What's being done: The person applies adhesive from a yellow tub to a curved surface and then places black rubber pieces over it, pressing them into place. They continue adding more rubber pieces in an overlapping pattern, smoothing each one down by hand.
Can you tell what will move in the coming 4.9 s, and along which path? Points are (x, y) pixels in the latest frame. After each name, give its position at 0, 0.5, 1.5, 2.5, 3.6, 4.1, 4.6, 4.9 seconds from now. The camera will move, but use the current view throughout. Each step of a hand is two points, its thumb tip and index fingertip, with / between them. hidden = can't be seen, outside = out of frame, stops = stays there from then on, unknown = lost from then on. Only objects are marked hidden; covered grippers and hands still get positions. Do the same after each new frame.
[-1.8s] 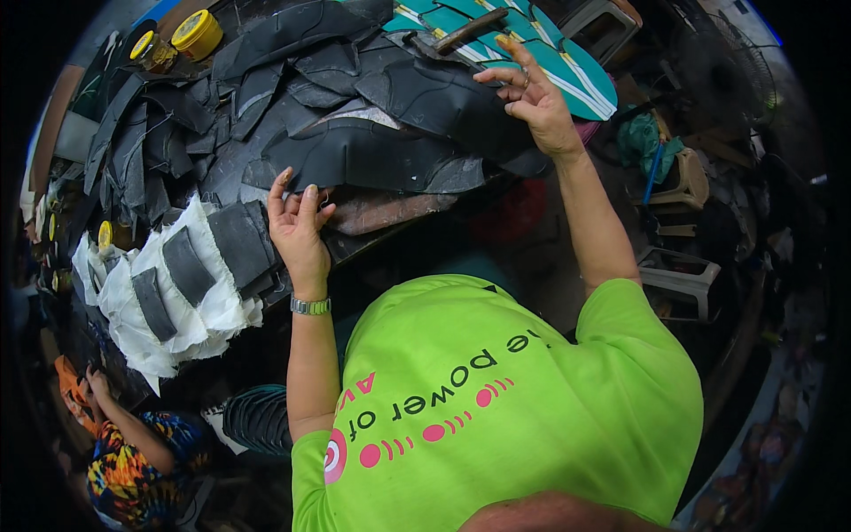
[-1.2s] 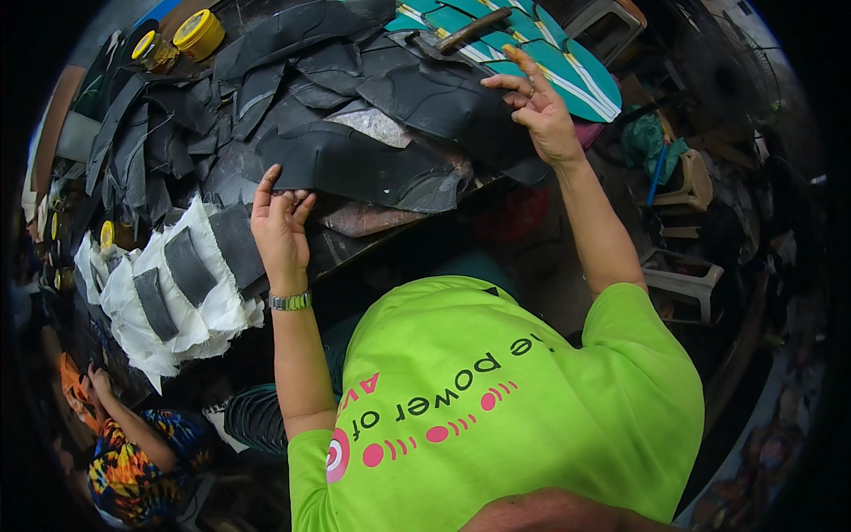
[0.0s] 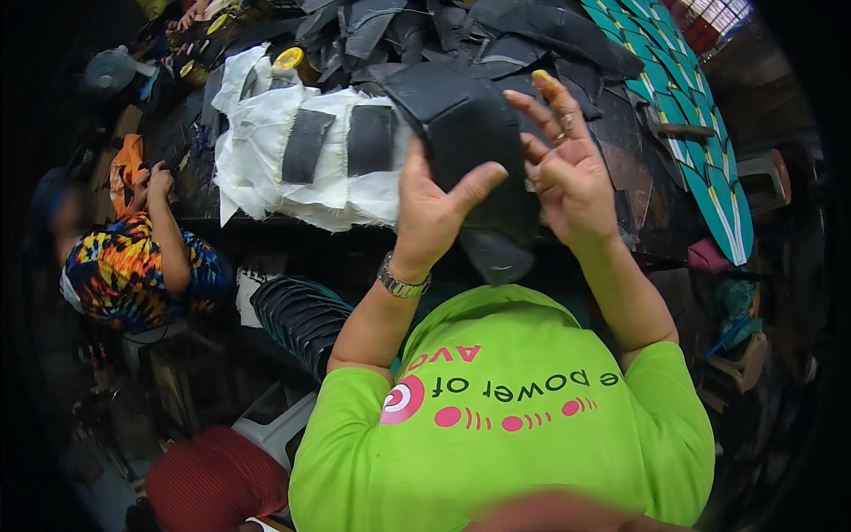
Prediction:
black curved rubber piece: (465, 144) (279, 122) (262, 113) (265, 105) stops
black curved rubber piece: (558, 33) (558, 33) (545, 28) outside outside (668, 38) (721, 228) (711, 225)
left hand: (489, 164)/(458, 112) (254, 92)/(251, 74) (243, 96)/(220, 88) (505, 38)/outside (543, 59)/(524, 25) (516, 60)/(497, 43) (583, 135)/(584, 106) (546, 181)/(551, 152)
right hand: (540, 172)/(543, 78) (547, 178)/(552, 97) (575, 55)/outside (574, 14)/outside outside unknown

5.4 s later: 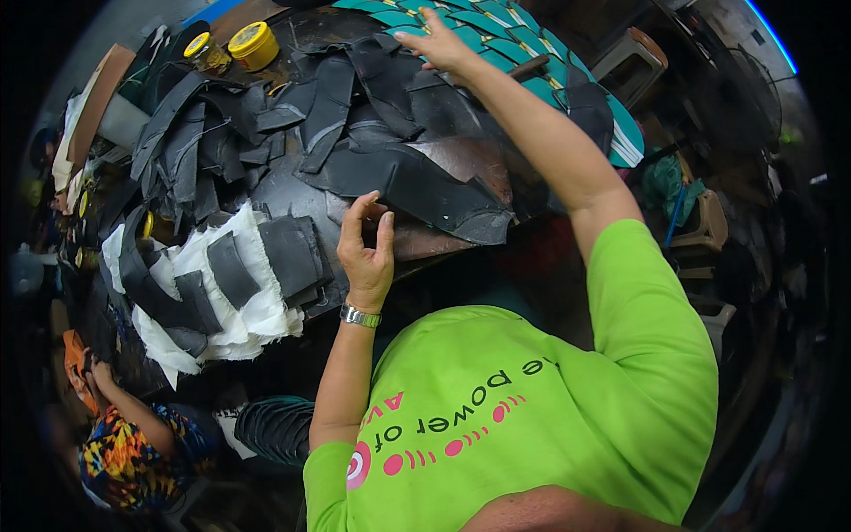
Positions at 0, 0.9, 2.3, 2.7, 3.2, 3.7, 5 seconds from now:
black curved rubber piece: (328, 104) (328, 104) (328, 104) (328, 104) (333, 113) (350, 84) (487, 76)
left hand: (389, 216)/(377, 194) (399, 212)/(383, 188) (385, 228)/(362, 204) (392, 231)/(369, 205) (392, 228)/(377, 205) (393, 227)/(378, 205) (382, 229)/(371, 206)
right hand: (392, 44)/(419, 12) (353, 57)/(363, 8) (451, 161)/(441, 96) (402, 99)/(384, 39) (340, 73)/(285, 76) (421, 44)/(358, 14) (485, 23)/(476, 17)

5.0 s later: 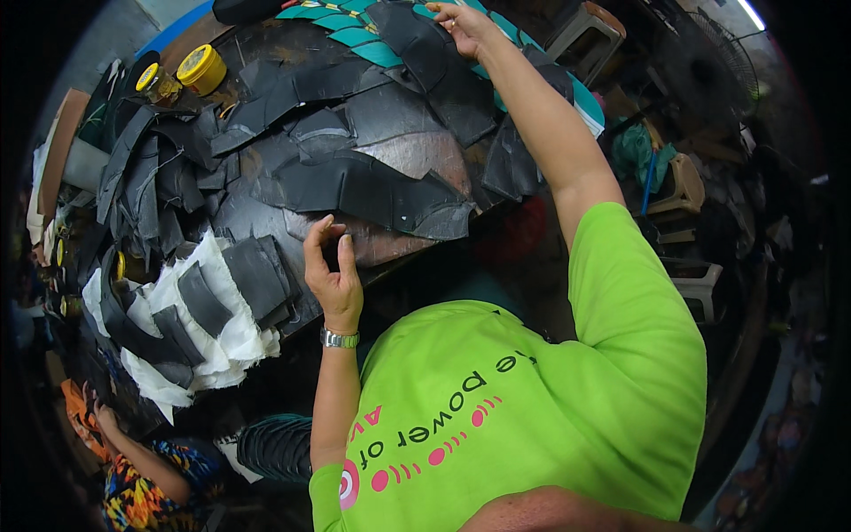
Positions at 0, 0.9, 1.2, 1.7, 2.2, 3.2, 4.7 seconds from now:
black curved rubber piece: (436, 66) (440, 66) (440, 68) (469, 53) stops
black curved rubber piece: (295, 97) (295, 97) (295, 97) (295, 97) (322, 58) hidden (197, 259)
left hand: (343, 238)/(329, 216) (347, 239)/(330, 219) (349, 239)/(334, 219) (358, 239)/(340, 219) (355, 239)/(339, 218) (359, 233)/(345, 212) (248, 313)/(171, 295)
right hand: (429, 14)/(420, 8) (437, 16)/(430, 13) (436, 15)/(432, 20) (321, 83)/(305, 24) (293, 46)/outside (404, 67)/(403, 15) (211, 231)/(174, 140)

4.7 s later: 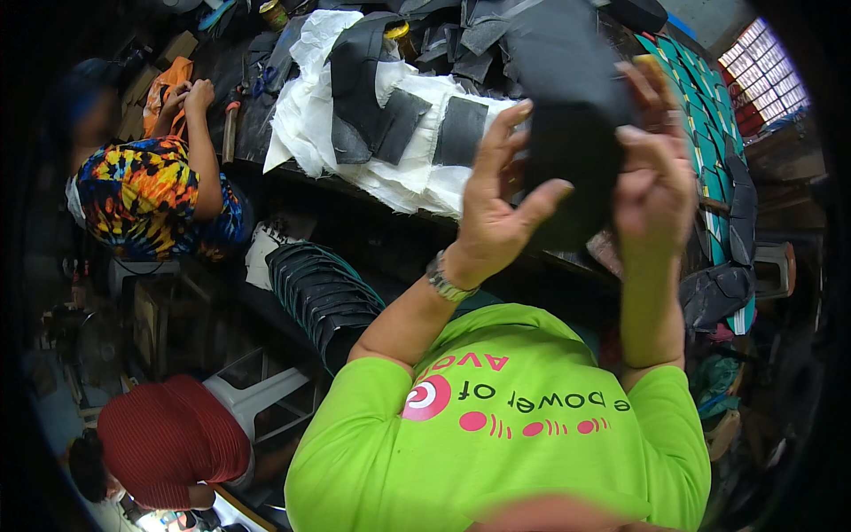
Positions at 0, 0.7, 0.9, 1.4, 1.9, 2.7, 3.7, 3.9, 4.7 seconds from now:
black curved rubber piece with white speck: (633, 208) (633, 208) (633, 208) (633, 208) (633, 208) (690, 205) (645, 198) (638, 205) (636, 194)
black curved rubber piece: (574, 120) (454, 112) (458, 119) (490, 164) (477, 120) (566, 124) (553, 142) stops
left hand: (563, 190)/(517, 103) (443, 172)/(413, 123) (441, 155)/(413, 105) (460, 152)/(446, 103) (453, 172)/(424, 107) (548, 122)/(556, 89) (614, 234)/(607, 191) (615, 225)/(611, 187) (591, 240)/(600, 189)
right hand: (632, 133)/(650, 65) (508, 164)/(548, 93) (531, 180)/(564, 118) (542, 187)/(569, 130) (618, 206)/(677, 166) (670, 202)/(724, 185) (651, 213)/(694, 174) (651, 219)/(696, 181) (653, 221)/(695, 182)

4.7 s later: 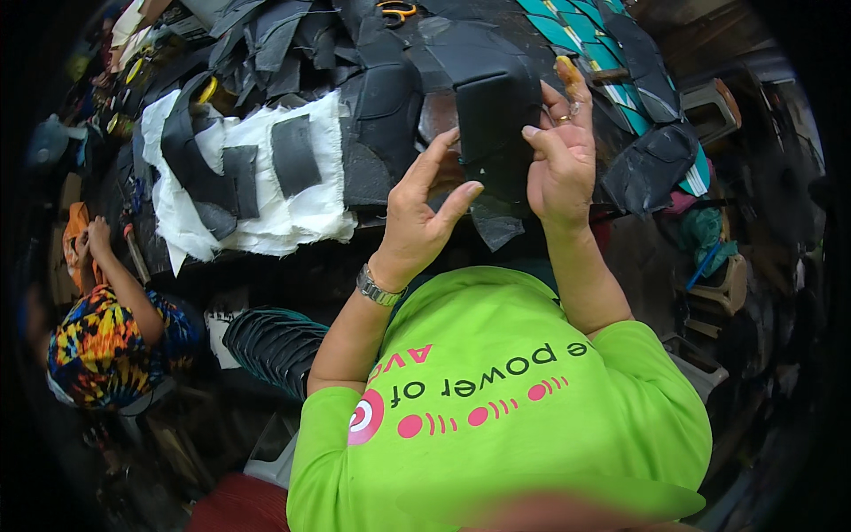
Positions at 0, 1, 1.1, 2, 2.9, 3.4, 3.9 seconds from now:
black curved rubber piece with white speck: (495, 113) (457, 77) (425, 79) (424, 97) stops
black curved rubber piece: (384, 113) (297, 91) (291, 110) (299, 122) stops
black curved rubber piece: (459, 28) (459, 28) (459, 28) (440, 2) (589, 31) (592, 46) (592, 46)
left hand: (469, 186)/(453, 129) (300, 155)/(271, 131) (288, 154)/(263, 134) (453, 196)/(458, 179) (463, 201)/(457, 174) (469, 202)/(465, 175) (470, 199)/(467, 172)
right hand: (529, 131)/(563, 63) (490, 90)/(513, 23) (457, 81)/(462, 24) (431, 36)/outside (545, 23)/outside outside outside

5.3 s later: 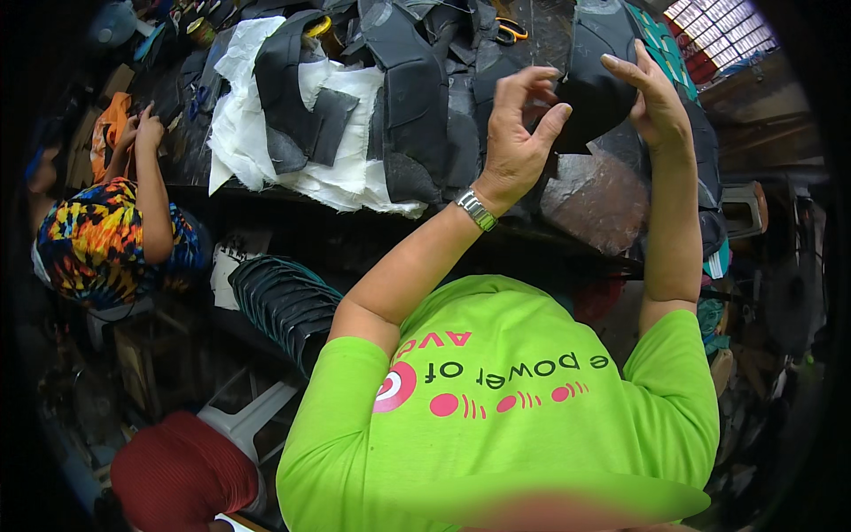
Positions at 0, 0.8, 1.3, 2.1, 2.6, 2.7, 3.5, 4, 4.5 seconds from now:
black curved rubber piece: (412, 100) (412, 100) (428, 92) (438, 107) stops
black curved rubber piece: (596, 77) (356, 67) (329, 85) (335, 92) stops
black curved rubber piece: hidden hidden hidden outside outside outside outside outside (700, 229)
left hand: (565, 116)/(551, 75) (331, 67)/(306, 29) (302, 93)/(297, 64) (349, 124)/(309, 98) (354, 132)/(327, 104) (352, 139)/(325, 111) (371, 185)/(354, 159) (484, 108)/(454, 53) (596, 194)/(632, 159)
right hand: (608, 59)/(633, 41) (486, 94)/(504, 50) (451, 88)/(474, 31) (509, 110)/(543, 51) (510, 91)/(542, 37) (505, 60)/(535, 10) outside (506, 43)/outside (688, 242)/(781, 243)

